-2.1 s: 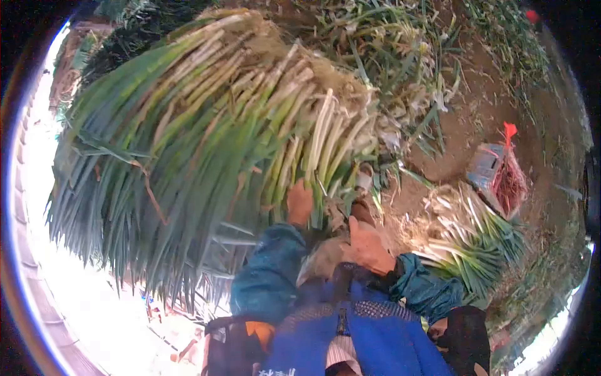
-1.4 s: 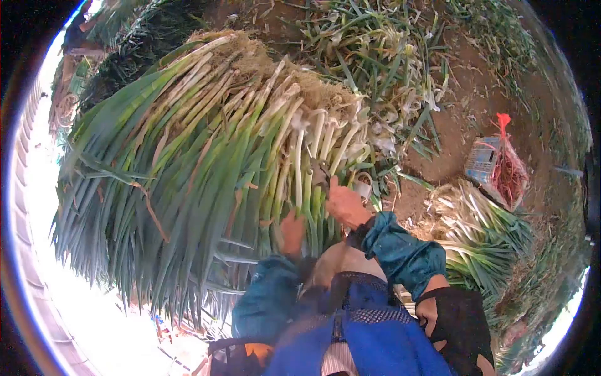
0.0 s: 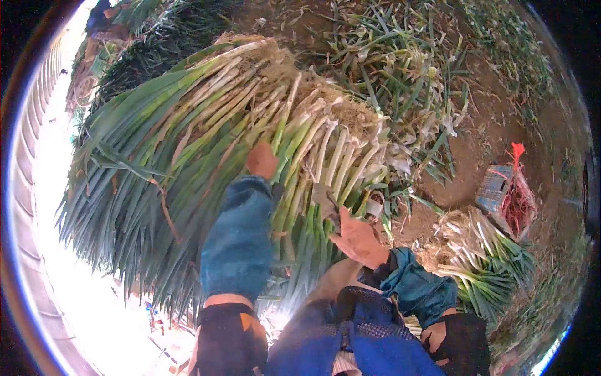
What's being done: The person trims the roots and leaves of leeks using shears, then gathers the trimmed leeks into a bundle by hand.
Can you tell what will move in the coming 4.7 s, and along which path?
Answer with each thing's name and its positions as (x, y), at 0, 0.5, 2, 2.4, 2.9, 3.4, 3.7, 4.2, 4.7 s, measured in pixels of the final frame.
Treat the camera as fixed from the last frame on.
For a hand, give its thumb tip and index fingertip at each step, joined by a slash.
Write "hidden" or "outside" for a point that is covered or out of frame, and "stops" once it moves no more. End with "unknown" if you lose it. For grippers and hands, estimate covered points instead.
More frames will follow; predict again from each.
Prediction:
cloth-wrapped trimming shears: (325, 200) (315, 232) (294, 177) (291, 184) (326, 209) (330, 206) (321, 232) (317, 223) (322, 215)
leek: (274, 149) (284, 206) (274, 252) (272, 254) (315, 223) (334, 202) (334, 202) (334, 202) hidden
thick leek: (285, 162) (285, 162) (285, 162) (285, 162) (285, 162) (284, 169) (289, 193) (284, 204) (287, 206)
left hand: (273, 157)/(268, 155) (287, 218)/(285, 210) (290, 263)/(275, 235) (288, 266)/(280, 240) (316, 238)/(318, 221) (281, 178)/(274, 173) (291, 210)/(279, 199) (281, 201)/(281, 200) (282, 200)/(279, 201)
right hand: (334, 238)/(345, 210) (332, 263)/(337, 239) (311, 199)/(315, 179) (307, 211)/(312, 190) (338, 241)/(346, 218) (334, 239)/(347, 210) (334, 264)/(343, 235) (327, 254)/(336, 233) (330, 241)/(339, 222)

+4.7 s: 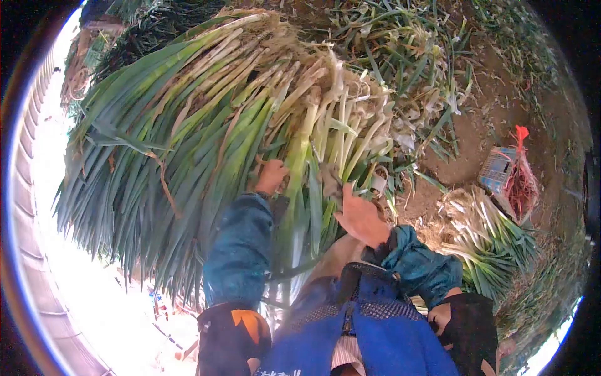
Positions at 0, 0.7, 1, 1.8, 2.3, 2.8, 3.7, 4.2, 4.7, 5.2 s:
cloth-wrapped trimming shears: (331, 183) (336, 194) (339, 168) (335, 162) (334, 153) (331, 191) (339, 199) (342, 205) (342, 216) (336, 226)
thick leek: (294, 174) (303, 177) (300, 183) (303, 217) (304, 219) (316, 169) (338, 182) stops
leek: hidden hidden hidden hidden hidden hidden (300, 181) (309, 186) (312, 190) (303, 196)
left hand: (287, 171)/(283, 172) (300, 182)/(295, 181) (304, 188)/(301, 185) (308, 224)/(305, 221) (307, 224)/(306, 222) (317, 182)/(319, 179) (300, 189)/(295, 185) (316, 192)/(298, 184) (311, 197)/(306, 193) (307, 198)/(304, 194)
right hand: (339, 211)/(348, 191) (345, 230)/(355, 198) (346, 201)/(356, 175) (343, 192)/(354, 175) (342, 177)/(349, 165) (347, 219)/(355, 194) (348, 233)/(359, 208) (351, 241)/(360, 221) (357, 244)/(364, 220) (356, 253)/(361, 224)

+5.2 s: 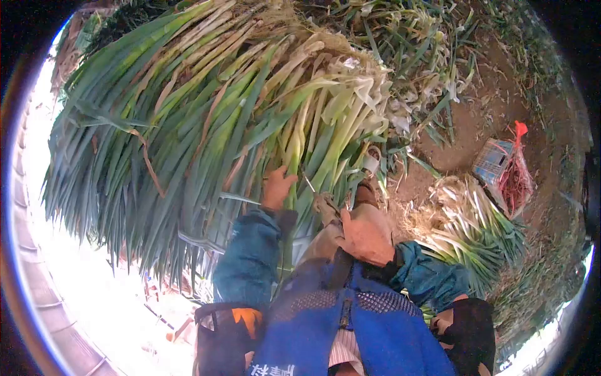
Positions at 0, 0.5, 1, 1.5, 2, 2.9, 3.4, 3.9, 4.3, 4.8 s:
cloth-wrapped trimming shears: (325, 207) (317, 176) (335, 173) (333, 238) (336, 202) (354, 188) (360, 188) (339, 153) (276, 161) (322, 178)
leek: (292, 174) (288, 181) (292, 179) (301, 192) (303, 197) (331, 173) hidden hidden hidden hidden
leek: hidden hidden hidden hidden hidden hidden hidden (242, 101) (238, 147) (287, 167)
loose leek leaf: hidden hidden hidden hidden hidden hidden (301, 142) outside hidden hidden
left hand: (296, 176)/(292, 172) (292, 196)/(284, 187) (294, 190)/(293, 184) (296, 182)/(303, 184) (307, 184)/(309, 179) (328, 191)/(321, 182) (316, 160)/(309, 152) (241, 91)/(227, 70) (239, 177)/(223, 153) (286, 185)/(278, 173)
right hand: (345, 236)/(352, 206) (330, 211)/(339, 185) (345, 209)/(354, 189) (354, 247)/(358, 237) (349, 234)/(356, 208) (367, 215)/(373, 198) (366, 223)/(375, 200) (346, 186)/(356, 162) (297, 201)/(303, 162) (337, 210)/(343, 181)

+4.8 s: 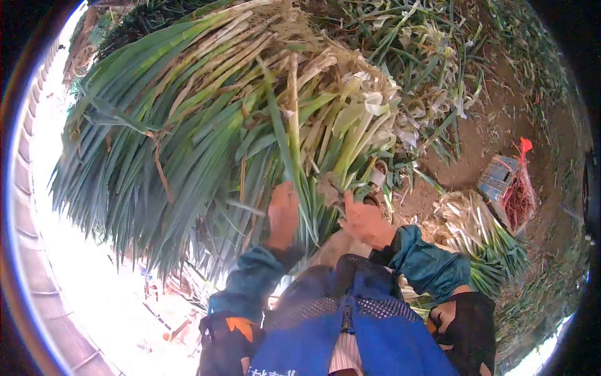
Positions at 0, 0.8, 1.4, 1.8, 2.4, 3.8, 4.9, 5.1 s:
cloth-wrapped trimming shears: (331, 191) (319, 197) (290, 162) (284, 131) (342, 196) (315, 181) (313, 192) (305, 158)
leek: (297, 179) (289, 169) (274, 205) (271, 207) (325, 147) (318, 160) stops
leek: hidden hidden hidden hidden hidden (257, 141) (286, 156) (281, 184)
left hand: (296, 196)/(287, 184) (298, 181)/(287, 172) (289, 220)/(272, 203) (286, 220)/(278, 206) (310, 176)/(299, 148) (258, 161)/(249, 152) (293, 162)/(283, 157) (291, 194)/(281, 184)
right hand: (343, 222)/(350, 195) (337, 219)/(340, 196) (306, 194)/(313, 164) (300, 154)/(305, 143) (353, 215)/(362, 192) (326, 217)/(336, 186) (325, 225)/(333, 194) (318, 188)/(325, 170)

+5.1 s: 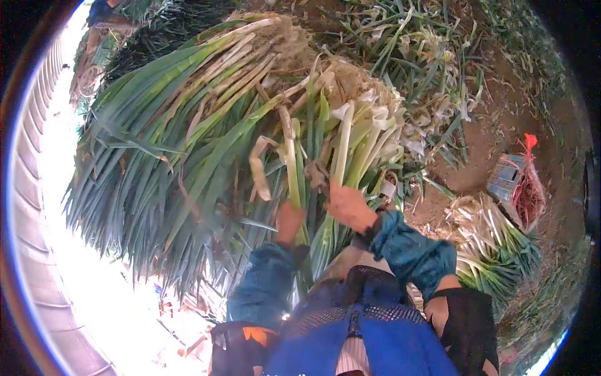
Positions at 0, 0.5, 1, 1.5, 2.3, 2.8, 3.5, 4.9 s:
cloth-wrapped trimming shears: (316, 177) (310, 175) (331, 180) (364, 152) (329, 212) (326, 225) (331, 238) (314, 160)
leek: (295, 202) (296, 220) (303, 216) (342, 207) stops
leek: (237, 133) (237, 133) (237, 133) (237, 133) (297, 185) (293, 196) (302, 210) (301, 242)
left hand: (305, 211)/(294, 202) (308, 227)/(299, 226) (312, 224)/(303, 219) (340, 225)/(331, 220) (291, 188)/(282, 179) (298, 161)/(298, 151) (306, 220)/(297, 214) (308, 258)/(302, 248)
right hand: (331, 205)/(336, 186) (327, 205)/(333, 182) (339, 214)/(350, 190) (364, 185)/(376, 164) (346, 249)/(353, 215) (344, 252)/(349, 223) (349, 266)/(352, 237) (326, 194)/(334, 165)

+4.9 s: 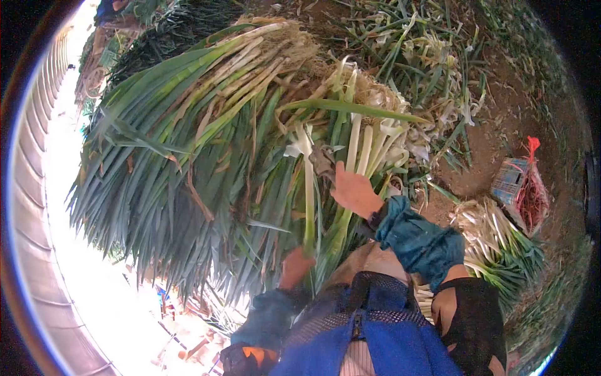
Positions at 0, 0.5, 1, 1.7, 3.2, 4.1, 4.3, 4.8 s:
cloth-wrapped trimming shears: (322, 162) (353, 181) (360, 178) (349, 184) (342, 191) (326, 193) (325, 160) (325, 165)
leek: (309, 243) (342, 219) (339, 209) stops
leek: hidden hidden (253, 168) (303, 196) (315, 182) (303, 219) (305, 224) (305, 227)
left hand: (314, 260)/(309, 250) (339, 238)/(329, 233) (256, 159)/(246, 154) (312, 227)/(308, 221) (317, 187)/(307, 176) (310, 226)/(304, 222) (312, 229)/(305, 226) (312, 233)/(304, 227)
right hand: (333, 196)/(342, 167) (363, 212)/(371, 187) (368, 210)/(379, 187) (356, 213)/(363, 191) (353, 222)/(362, 204) (339, 223)/(347, 195) (334, 192)/(345, 166) (335, 198)/(345, 171)

